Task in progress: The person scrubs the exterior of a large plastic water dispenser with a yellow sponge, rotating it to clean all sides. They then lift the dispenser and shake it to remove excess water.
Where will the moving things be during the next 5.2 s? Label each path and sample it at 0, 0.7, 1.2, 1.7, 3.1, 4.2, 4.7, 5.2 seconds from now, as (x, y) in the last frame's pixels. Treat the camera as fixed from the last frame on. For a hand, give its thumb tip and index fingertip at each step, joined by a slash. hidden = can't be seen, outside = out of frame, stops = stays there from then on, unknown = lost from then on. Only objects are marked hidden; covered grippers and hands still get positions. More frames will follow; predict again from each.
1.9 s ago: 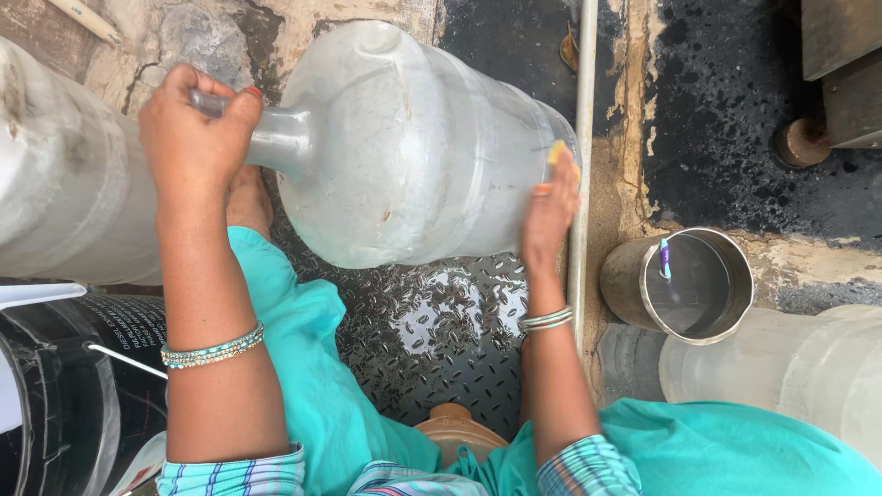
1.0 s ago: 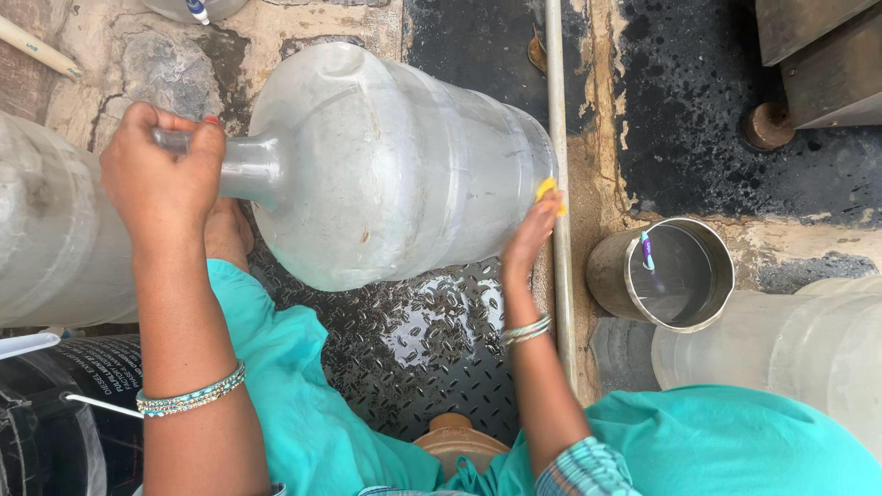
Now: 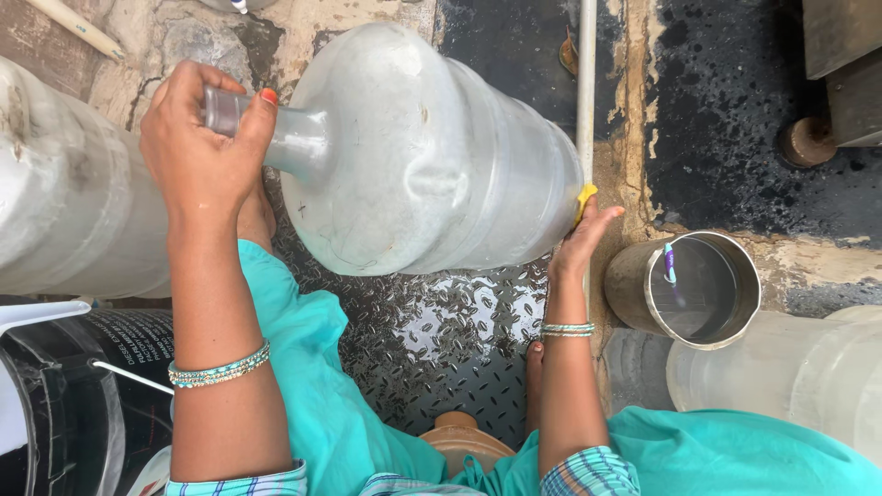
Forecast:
large translucent plastic water jug: (427, 158) (409, 170) (398, 171) (384, 178) (382, 175) (398, 207) (378, 174) (380, 170)
yellow sponge: (586, 198) (546, 194) (531, 138) (421, 193) (443, 174) hidden (726, 247) (553, 174)
left hand: (263, 107)/(229, 106) (262, 111)/(235, 110) (271, 120)/(246, 113) (265, 119)/(246, 116) (216, 138)/(215, 137) (500, 222)/(482, 168) (518, 168)/(494, 118) (523, 146)/(501, 110)
right hand: (616, 210)/(585, 188) (538, 220)/(542, 167) (545, 150)/(537, 123) (400, 267)/(432, 156) (423, 237)/(460, 169) (531, 221)/(524, 218) (709, 252)/(719, 246) (565, 187)/(565, 175)

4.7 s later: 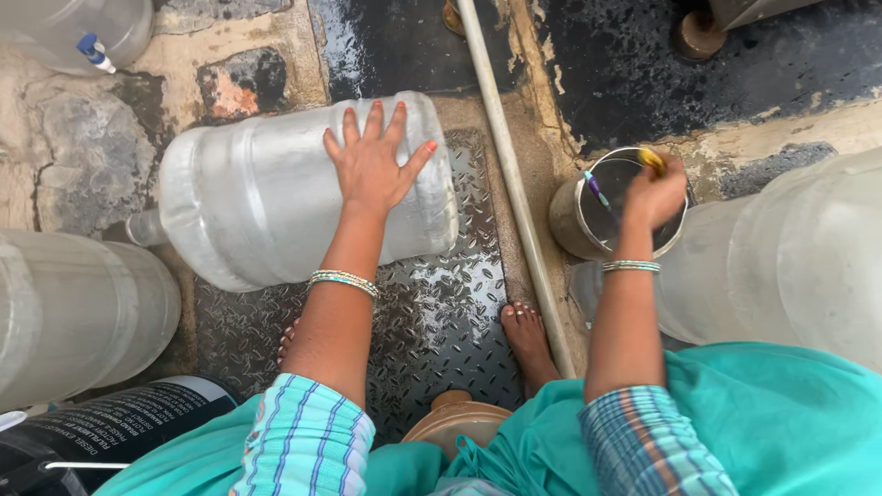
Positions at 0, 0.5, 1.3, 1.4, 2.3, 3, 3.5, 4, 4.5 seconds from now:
large translucent plastic water jug: (309, 190) (311, 185) (306, 184) (305, 181) (307, 200) (300, 194) (305, 193) (305, 196) (285, 200)
yellow sponge: (652, 161) (475, 141) (451, 215) (461, 164) (433, 132) (444, 206) (443, 180) (532, 198) (617, 215)
left hand: (435, 146)/(401, 106) (435, 124)/(407, 96) (427, 121)/(404, 98) (428, 126)/(407, 100) (401, 157)/(395, 131) (397, 137)/(390, 116) (398, 139)/(392, 118) (399, 136)/(391, 114) (392, 133)/(384, 111)
right hand: (639, 170)/(646, 162) (489, 150)/(487, 139) (458, 222)/(454, 198) (465, 185)/(464, 161) (473, 145)/(430, 140) (467, 189)/(440, 223) (444, 210)/(434, 203) (443, 198)/(442, 202) (621, 205)/(630, 199)

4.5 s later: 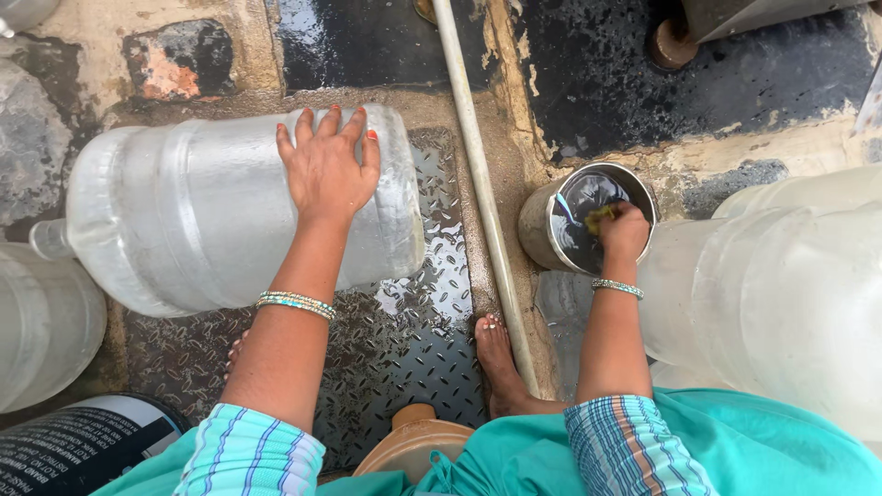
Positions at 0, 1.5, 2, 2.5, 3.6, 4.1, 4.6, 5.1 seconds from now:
large translucent plastic water jug: (245, 209) (264, 203) (276, 200) (264, 202) (278, 237) (341, 234) (345, 245) (354, 248)
yellow sponge: (599, 218) hidden hidden (432, 240) (423, 176) (459, 126) (328, 198) (447, 156)
left hand: (368, 136)/(358, 109) (373, 138)/(365, 112) (375, 138)/(368, 111) (372, 131)/(361, 106) (197, 215)/(116, 195) (262, 246)/(205, 221) (217, 257)/(206, 229) (222, 251)/(178, 231)
right hand: (604, 208)/(613, 202) (443, 194)/(414, 197) (477, 182)/(413, 171) (451, 197)/(417, 213) (402, 208)/(429, 164) (437, 137)/(463, 121) (289, 262)/(301, 196) (410, 190)/(445, 130)

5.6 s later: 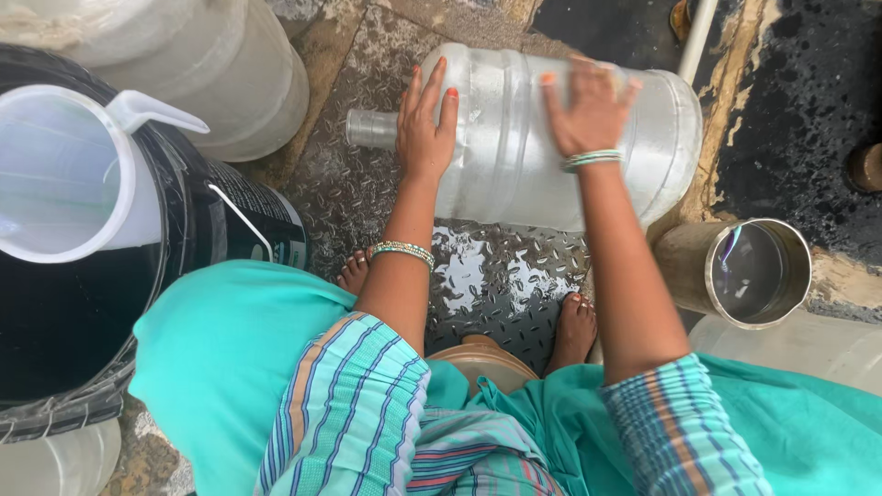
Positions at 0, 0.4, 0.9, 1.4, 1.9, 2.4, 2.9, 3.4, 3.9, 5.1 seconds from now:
large translucent plastic water jug: (549, 142) (554, 139) (552, 138) (552, 128) (546, 158) (538, 168) (547, 174) (545, 175) (548, 170) (557, 161)
yellow sponge: (590, 68) (635, 102) (509, 137) (691, 181) (476, 92) (582, 101) (614, 140) (510, 147) (684, 225) (485, 168)
left hand: (453, 95)/(440, 63) (453, 86)/(445, 56) (451, 84)/(445, 54) (440, 87)/(414, 68) (448, 89)/(445, 72) (443, 94)/(447, 78) (436, 95)/(429, 82) (438, 88)/(432, 81) (461, 133)/(423, 98) (470, 108)/(467, 84)
right hand: (541, 86)/(580, 59) (593, 115)/(633, 83) (480, 178)/(515, 130) (673, 153)/(675, 188) (463, 130)/(479, 93) (549, 94)/(583, 86) (571, 152)/(621, 128) (491, 181)/(526, 142) (673, 203)/(671, 224) (462, 210)/(487, 166)

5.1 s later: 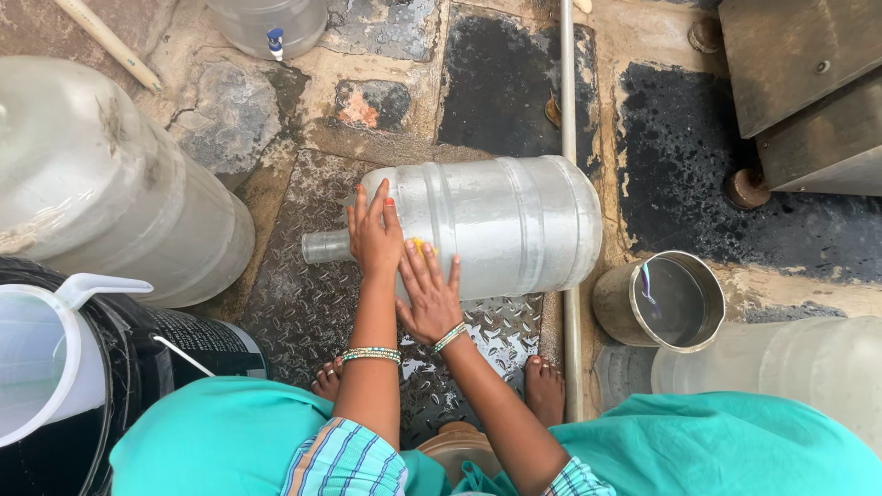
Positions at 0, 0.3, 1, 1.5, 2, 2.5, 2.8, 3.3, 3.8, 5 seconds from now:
yellow sponge: (416, 247) (596, 229) (457, 212) (581, 217) (562, 232) (601, 214) (437, 218) (580, 228) (565, 234) (561, 216)
left hand: (390, 201)/(385, 181) (381, 205)/(375, 187) (393, 202)/(367, 180) (393, 198)/(366, 179) (386, 193)/(363, 175) (396, 222)/(363, 189) (392, 207)/(365, 181) (389, 201)/(363, 178) (373, 198)/(353, 179) (368, 201)/(348, 195)
right hand: (404, 287)/(417, 245) (558, 238)/(598, 226) (431, 252)/(462, 208) (539, 228)/(585, 211) (513, 250)/(548, 221) (577, 205)/(603, 216) (416, 262)/(441, 215) (533, 239)/(574, 218) (511, 254)/(554, 225) (516, 231)/(551, 203)

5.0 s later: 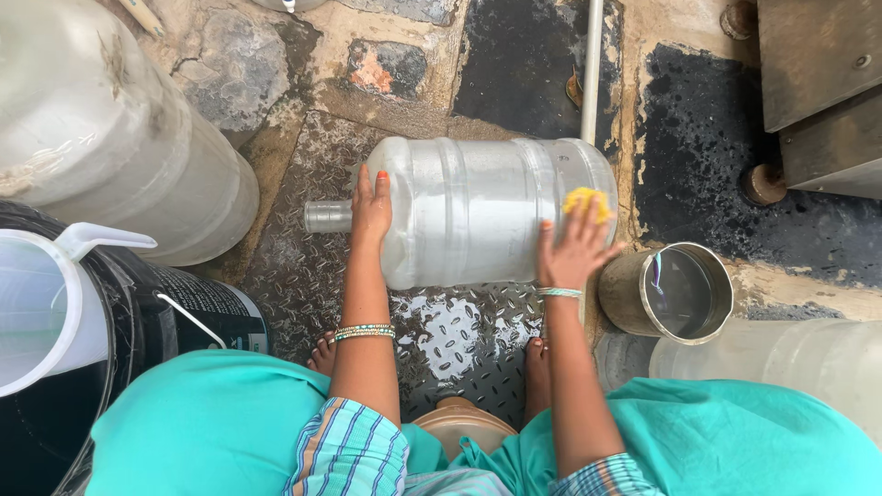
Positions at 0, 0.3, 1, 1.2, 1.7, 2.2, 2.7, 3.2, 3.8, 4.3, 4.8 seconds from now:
large translucent plastic water jug: (485, 212) (490, 214) (484, 206) (489, 214) (493, 217) (496, 219) (489, 224) (504, 231) outside (589, 88) outside
yellow sponge: (584, 205) (473, 216) (621, 231) (628, 207) (495, 210) (441, 260) (516, 304) (589, 346) stops
left hand: (383, 174)/(362, 166) (387, 173)/(365, 165) (371, 202)/(360, 180) (374, 184)/(368, 166) (379, 178)/(368, 164) (399, 176)/(371, 162) (349, 192)/(327, 191) (308, 164)/(298, 163) outside (290, 59)/(305, 84) (277, 34)/(316, 65)
right hand: (535, 217)/(573, 191) (438, 259)/(474, 214) (590, 220)/(605, 229) (583, 201)/(631, 208) (461, 249)/(483, 210) (429, 299)/(444, 256) (641, 285)/(600, 275) (656, 182)/(658, 219) outside (835, 79)/(819, 92) outside

